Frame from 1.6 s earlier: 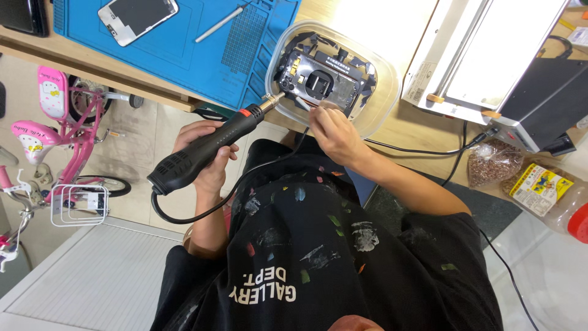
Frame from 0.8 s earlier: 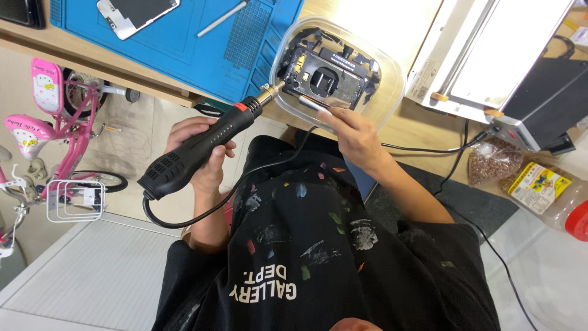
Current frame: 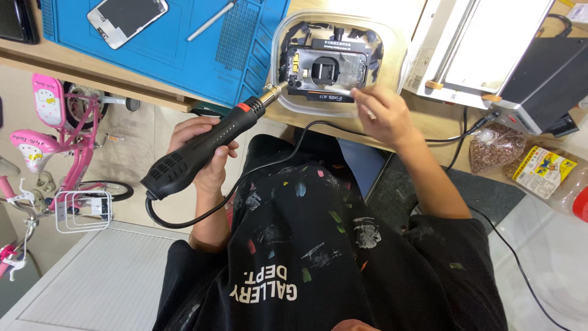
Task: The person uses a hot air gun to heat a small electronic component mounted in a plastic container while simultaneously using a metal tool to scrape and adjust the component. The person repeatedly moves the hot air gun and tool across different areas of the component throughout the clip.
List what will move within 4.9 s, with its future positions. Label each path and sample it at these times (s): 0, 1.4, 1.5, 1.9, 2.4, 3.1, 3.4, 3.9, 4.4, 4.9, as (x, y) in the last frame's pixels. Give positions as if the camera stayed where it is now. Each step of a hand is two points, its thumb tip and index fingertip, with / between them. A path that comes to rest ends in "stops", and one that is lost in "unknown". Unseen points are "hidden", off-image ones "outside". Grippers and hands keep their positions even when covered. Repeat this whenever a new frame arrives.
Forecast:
thin silver scraping tool: (362, 107) (324, 98) (324, 99) (323, 100) (323, 98) (325, 96) (323, 95) (318, 105) (321, 96) (319, 92)
right hand: (357, 98)/(352, 93) (337, 107)/(335, 100) (338, 108)/(335, 102) (335, 106)/(335, 101) (330, 106)/(338, 102) (331, 102)/(337, 99) (328, 102)/(335, 101) (324, 113)/(331, 118) (327, 104)/(333, 105) (325, 98)/(329, 95)

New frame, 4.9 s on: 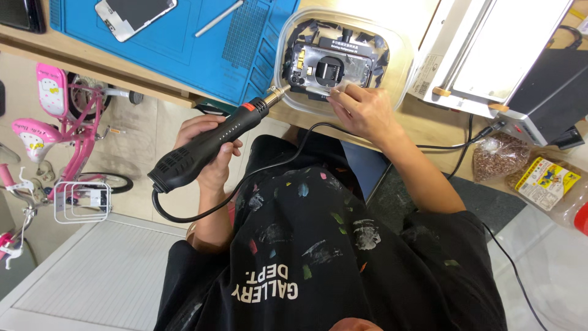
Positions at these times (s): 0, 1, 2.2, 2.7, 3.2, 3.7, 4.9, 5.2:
right hand: (330, 99)/(334, 96) (322, 103)/(327, 96) (327, 103)/(331, 99) (324, 106)/(324, 97) (330, 106)/(326, 97) (323, 106)/(325, 98) (321, 103)/(323, 99) (319, 107)/(320, 97)

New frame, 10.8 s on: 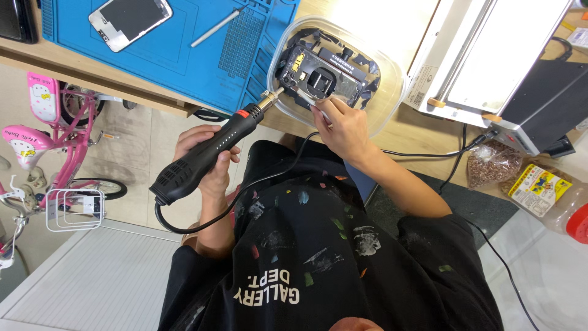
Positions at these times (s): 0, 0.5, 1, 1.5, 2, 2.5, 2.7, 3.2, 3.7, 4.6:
thin silver scraping tool: (312, 103) (312, 103) (321, 77) (317, 72) stops
right hand: (313, 108)/(315, 103) (314, 104)/(318, 106) (325, 81)/(329, 73) (324, 76)/(321, 65) (326, 75)/(323, 64) (322, 73)/(320, 64) (321, 76)/(320, 65) (331, 77)/(327, 73) stops

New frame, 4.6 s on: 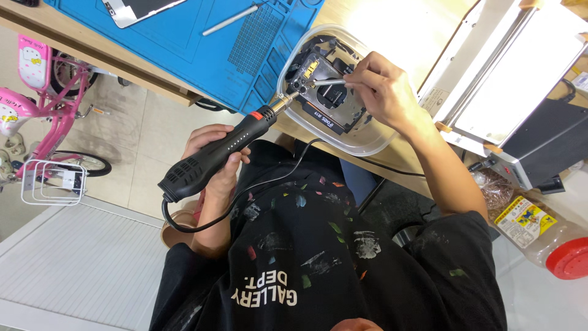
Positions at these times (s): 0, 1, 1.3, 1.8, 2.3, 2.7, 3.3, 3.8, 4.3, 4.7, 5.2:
black hot air gun: (221, 150) (217, 151) (217, 151) (217, 152) (219, 153) (224, 157) (224, 163) (224, 164) (220, 164) stops
thin silver scraping tool: (336, 82) (336, 78) (335, 80) (336, 81) (329, 64) (326, 61) (321, 53) (307, 49) (302, 55) (302, 59) (338, 90)
left hand: (239, 152)/(222, 132) (237, 153)/(219, 133) (238, 153)/(220, 134) (236, 154)/(217, 135) (239, 155)/(220, 135) (240, 158)/(223, 141) (240, 160)/(222, 146) (239, 159)/(221, 147) (232, 158)/(217, 147) stops
right hand: (351, 83)/(346, 79) (350, 79)/(348, 79) (349, 81)/(346, 78) (353, 82)/(348, 77) (344, 60)/(338, 56) (338, 55)/(331, 52) (341, 48)/(323, 46) (320, 39)/(311, 38) (314, 46)/(302, 45) (311, 49)/(302, 48) (353, 90)/(347, 84)

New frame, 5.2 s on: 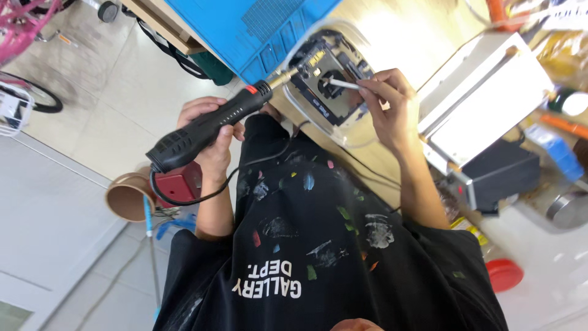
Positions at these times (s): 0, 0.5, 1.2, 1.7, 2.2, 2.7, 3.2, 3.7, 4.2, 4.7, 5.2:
black hot air gun: (211, 124) (227, 108) (277, 113) (292, 120) (285, 116) (285, 116) (274, 121) (270, 119) stops
thin silver scraping tool: (350, 85) (325, 144) (364, 132) (351, 141) (342, 136) (345, 130) (344, 125) stops
left hand: (230, 126)/(211, 107) (242, 116)/(220, 89) (294, 124)/(284, 96) (308, 136)/(303, 104) (301, 133)/(296, 101) (299, 133)/(295, 102) (290, 139)/(283, 107) (284, 136)/(276, 101) stops
right hand: (363, 90)/(361, 82) (334, 138)/(340, 138) (367, 137)/(374, 132) (349, 149)/(358, 147) (343, 144)/(350, 140) (349, 140)/(350, 132) (348, 134)/(352, 130) (346, 131)/(352, 130) stops

